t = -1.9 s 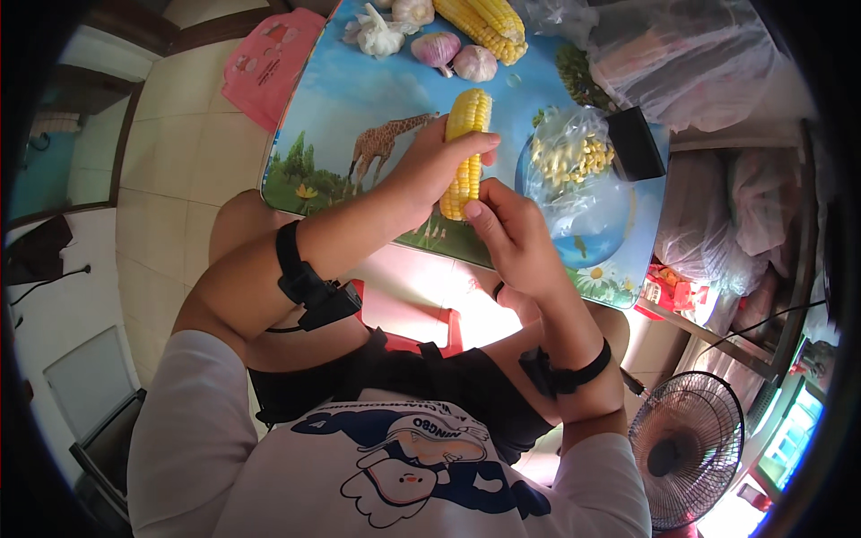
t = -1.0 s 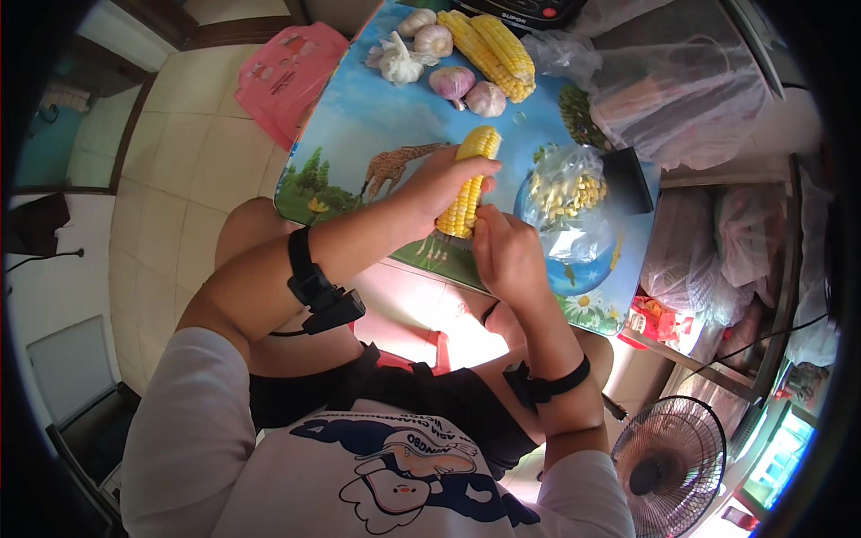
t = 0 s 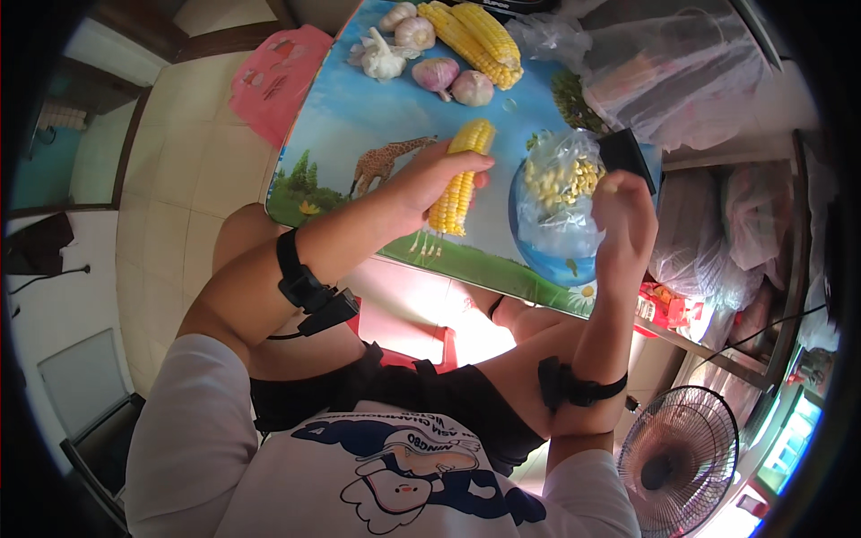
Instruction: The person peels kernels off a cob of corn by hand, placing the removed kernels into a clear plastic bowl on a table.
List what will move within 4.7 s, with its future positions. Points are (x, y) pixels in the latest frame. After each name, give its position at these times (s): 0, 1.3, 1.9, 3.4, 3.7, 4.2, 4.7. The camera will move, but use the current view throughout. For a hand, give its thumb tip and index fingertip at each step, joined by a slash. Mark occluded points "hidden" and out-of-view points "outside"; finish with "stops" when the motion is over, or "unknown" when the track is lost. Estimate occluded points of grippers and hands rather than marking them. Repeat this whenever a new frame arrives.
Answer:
right hand: (603, 195)/(599, 186) (501, 223)/(510, 209) (460, 225)/(462, 236) (477, 217)/(478, 224) (581, 200)/(562, 207) (574, 187)/(577, 172) (478, 226)/(486, 226)

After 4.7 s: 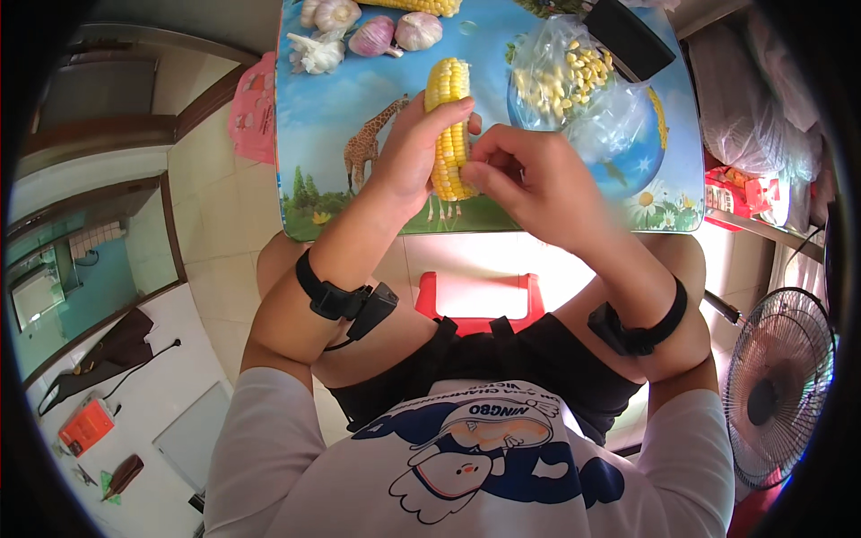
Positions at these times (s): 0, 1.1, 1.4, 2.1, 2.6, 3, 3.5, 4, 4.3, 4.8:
partly shelled yellow corn cob: (451, 129) (445, 125) (436, 120) (442, 125) (444, 124) (442, 124) (444, 125) (449, 129) stops
left hand: (465, 102)/(465, 102) (452, 93)/(460, 101) (440, 85)/(454, 99) (454, 91)/(459, 96) (448, 92)/(456, 102) (449, 92)/(452, 99) (454, 95)/(457, 104) (447, 93)/(460, 104) stops
right hand: (478, 172)/(489, 167) (456, 161)/(474, 151) (453, 146)/(468, 129) (453, 151)/(475, 138) (468, 132)/(477, 152) (467, 148)/(472, 174) (606, 66)/(588, 64) (548, 103)/(547, 97) (459, 166)/(491, 167) (468, 156)/(491, 156)

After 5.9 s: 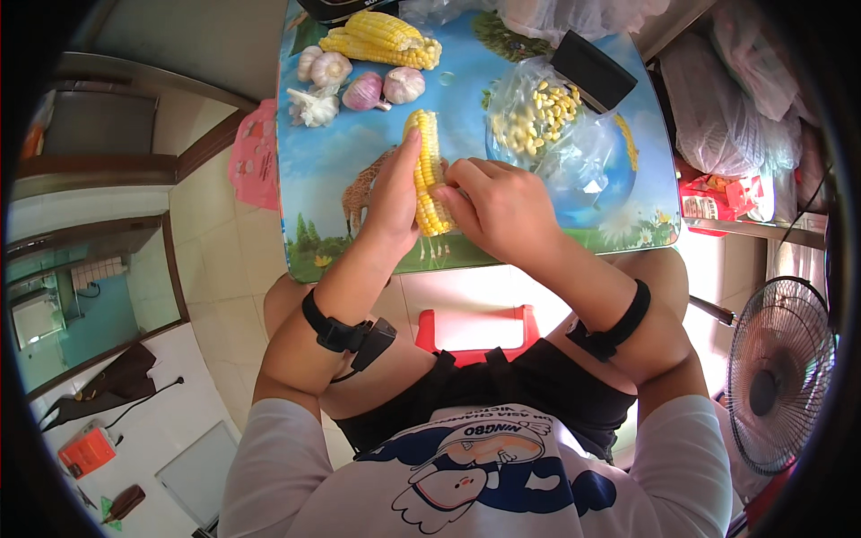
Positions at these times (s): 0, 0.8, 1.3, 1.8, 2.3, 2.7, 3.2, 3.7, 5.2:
partly shelled yellow corn cob: (428, 172) (429, 173) (432, 173) (434, 174) (450, 174) (451, 176) (449, 182) (441, 180) (438, 183)
left hand: (412, 132)/(437, 144) (411, 133)/(436, 147) (414, 135)/(437, 148) (419, 136)/(441, 150) (440, 147)/(456, 146) (445, 144)/(460, 147) (441, 145)/(457, 153) (451, 138)/(458, 148) (441, 135)/(451, 148)
right hand: (444, 195)/(457, 184) (531, 131)/(534, 117) (567, 108)/(567, 106) (555, 113)/(556, 109) (466, 193)/(486, 191) (465, 189)/(481, 183) (459, 195)/(475, 187) (451, 199)/(470, 189) (441, 186)/(465, 190)

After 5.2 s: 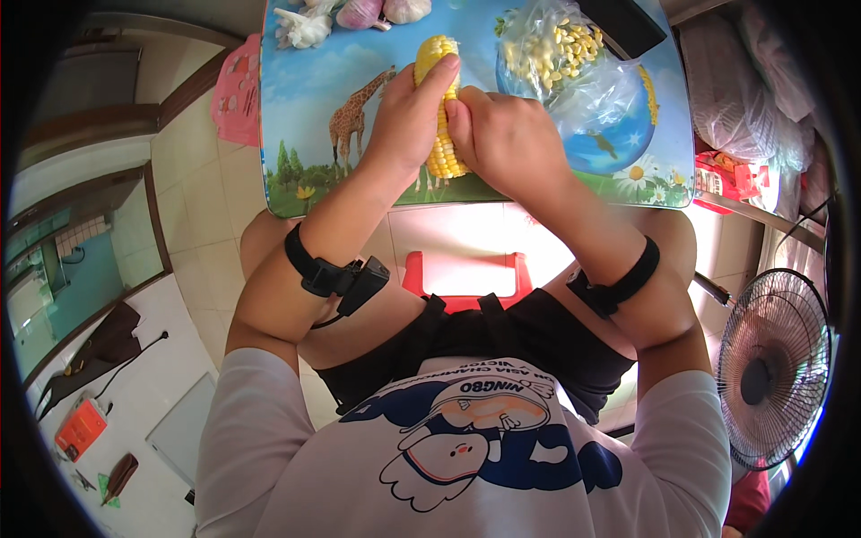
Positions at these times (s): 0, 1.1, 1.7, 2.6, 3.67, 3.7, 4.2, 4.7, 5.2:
left hand: (450, 55)/(458, 72) (442, 54)/(460, 73) (458, 61)/(466, 81) (460, 63)/(466, 86) (428, 54)/(462, 72) stops
right hand: (445, 110)/(472, 118) (463, 104)/(474, 113) (469, 113)/(485, 115) (591, 35)/(588, 38) (461, 108)/(483, 114) (461, 108)/(482, 114) (455, 104)/(476, 111) (460, 101)/(483, 114) (533, 66)/(529, 83)

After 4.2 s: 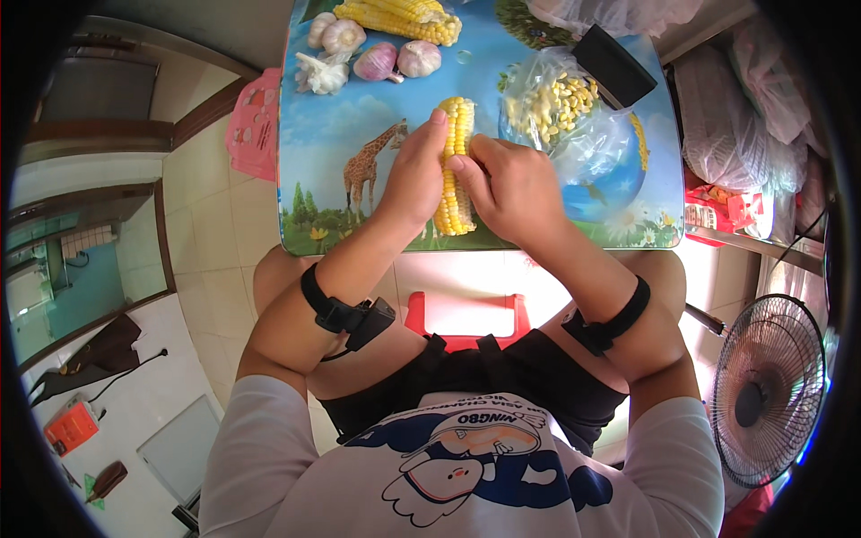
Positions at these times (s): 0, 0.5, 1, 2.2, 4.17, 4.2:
right hand: (460, 158)/(479, 165) (464, 156)/(485, 167) (530, 124)/(527, 139) (588, 92)/(572, 78) (472, 143)/(486, 156) (472, 144)/(486, 156)

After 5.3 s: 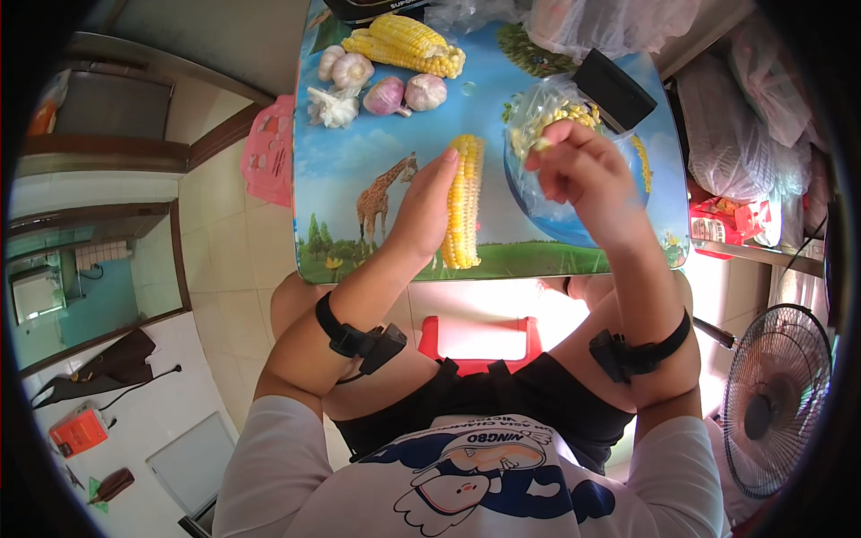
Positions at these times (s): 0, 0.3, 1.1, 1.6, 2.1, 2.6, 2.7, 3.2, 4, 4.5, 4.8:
left hand: (450, 147)/(473, 173) (450, 146)/(473, 174) (452, 149)/(477, 172) (458, 157)/(486, 170) (463, 158)/(480, 175) (462, 155)/(480, 172) (459, 155)/(479, 170) (470, 159)/(478, 177) (475, 158)/(490, 179) (468, 153)/(490, 179) (465, 151)/(487, 174)
right hand: (551, 153)/(541, 148) (606, 123)/(598, 119) (550, 133)/(568, 136) (466, 182)/(494, 201) (480, 172)/(490, 192) (479, 168)/(488, 190) (477, 168)/(488, 192) (483, 166)/(495, 188) (490, 161)/(507, 185) (554, 121)/(550, 161) (627, 100)/(609, 114)

